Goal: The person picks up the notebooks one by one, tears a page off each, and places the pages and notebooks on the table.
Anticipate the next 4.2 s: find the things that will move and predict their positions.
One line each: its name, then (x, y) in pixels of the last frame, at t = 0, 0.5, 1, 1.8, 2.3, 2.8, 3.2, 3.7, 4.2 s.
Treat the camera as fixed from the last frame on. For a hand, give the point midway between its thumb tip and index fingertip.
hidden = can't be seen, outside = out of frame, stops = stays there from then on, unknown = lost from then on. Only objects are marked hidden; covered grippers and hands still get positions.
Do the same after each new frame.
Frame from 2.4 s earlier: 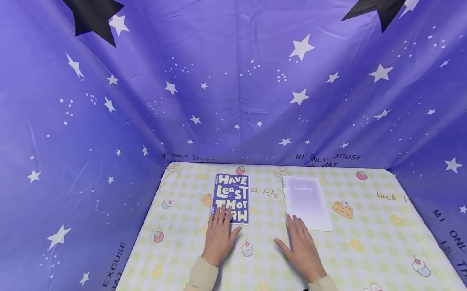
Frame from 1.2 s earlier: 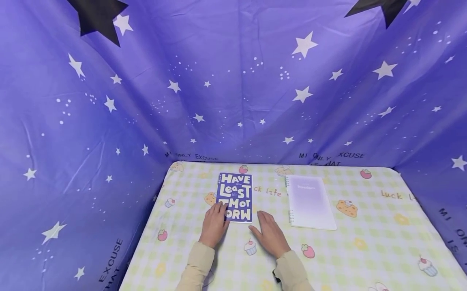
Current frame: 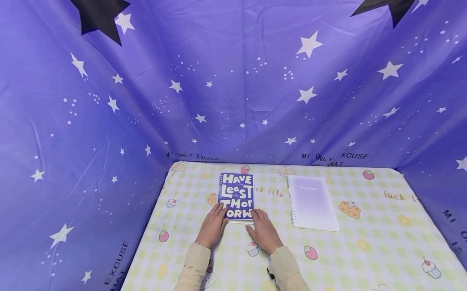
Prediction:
left hand: (233, 214) (233, 215) (234, 216) (240, 215) (238, 211) (236, 209) (235, 208) (229, 205) (222, 205)
right hand: (255, 219) (254, 213) (254, 211) (254, 208) (250, 206) (246, 205) (243, 202) (236, 199) (225, 199)

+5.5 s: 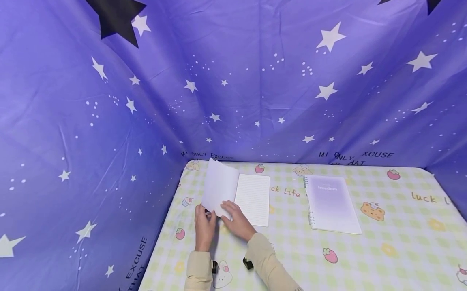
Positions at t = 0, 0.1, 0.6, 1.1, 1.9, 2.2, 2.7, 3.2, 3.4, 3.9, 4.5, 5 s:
left hand: (216, 208) (215, 209) (207, 208) (211, 212) (226, 199) (244, 200) (241, 200) (242, 203) (242, 203) (243, 204) stops
right hand: (227, 212) (227, 213) (227, 218) (228, 223) (229, 225) (233, 228) (247, 214) (259, 208) (260, 210) (262, 205) (267, 198) (266, 196)

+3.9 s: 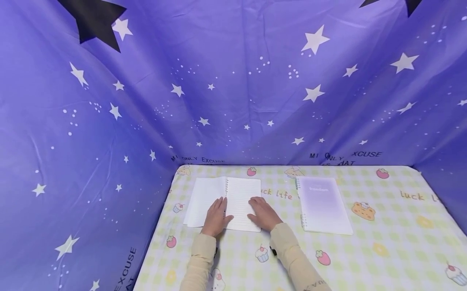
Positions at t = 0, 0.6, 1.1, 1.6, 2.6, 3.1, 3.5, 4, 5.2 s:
right hand: (254, 209) (258, 201) (258, 199) (257, 200) (255, 202) (258, 200) (265, 194) (262, 193) (250, 208)

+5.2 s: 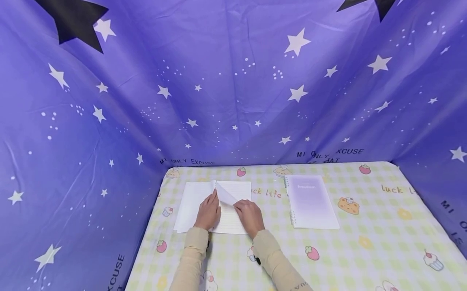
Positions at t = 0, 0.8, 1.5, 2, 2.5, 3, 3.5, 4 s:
right hand: (240, 207) (237, 211) (238, 209) (242, 206) (241, 209) (242, 212) (243, 216) (247, 215)

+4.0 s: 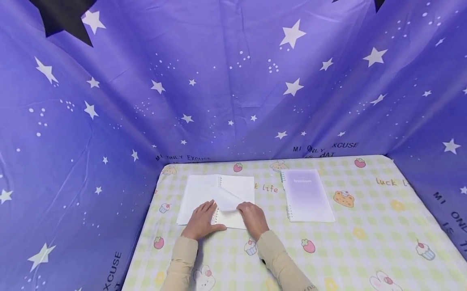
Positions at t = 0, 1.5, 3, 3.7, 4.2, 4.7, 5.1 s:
white lined notebook page: (227, 202) (234, 210) (228, 211) (216, 220) (217, 225) (219, 224) (220, 219)
left hand: (226, 215) (223, 200) (222, 204) (220, 204) (221, 203) (222, 204) (217, 205)
right hand: (244, 210) (249, 208) (248, 211) (244, 229) (243, 234) (247, 233) (248, 227)

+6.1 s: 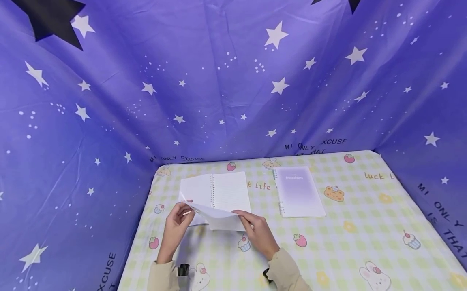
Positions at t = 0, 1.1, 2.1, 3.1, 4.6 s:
white lined notebook page: (217, 217) (224, 242) (227, 256) (226, 258) (224, 259)
left hand: (198, 209) (209, 232) (211, 246) (210, 243) (181, 220)
right hand: (241, 216) (247, 218) (249, 234) (251, 234) (220, 217)

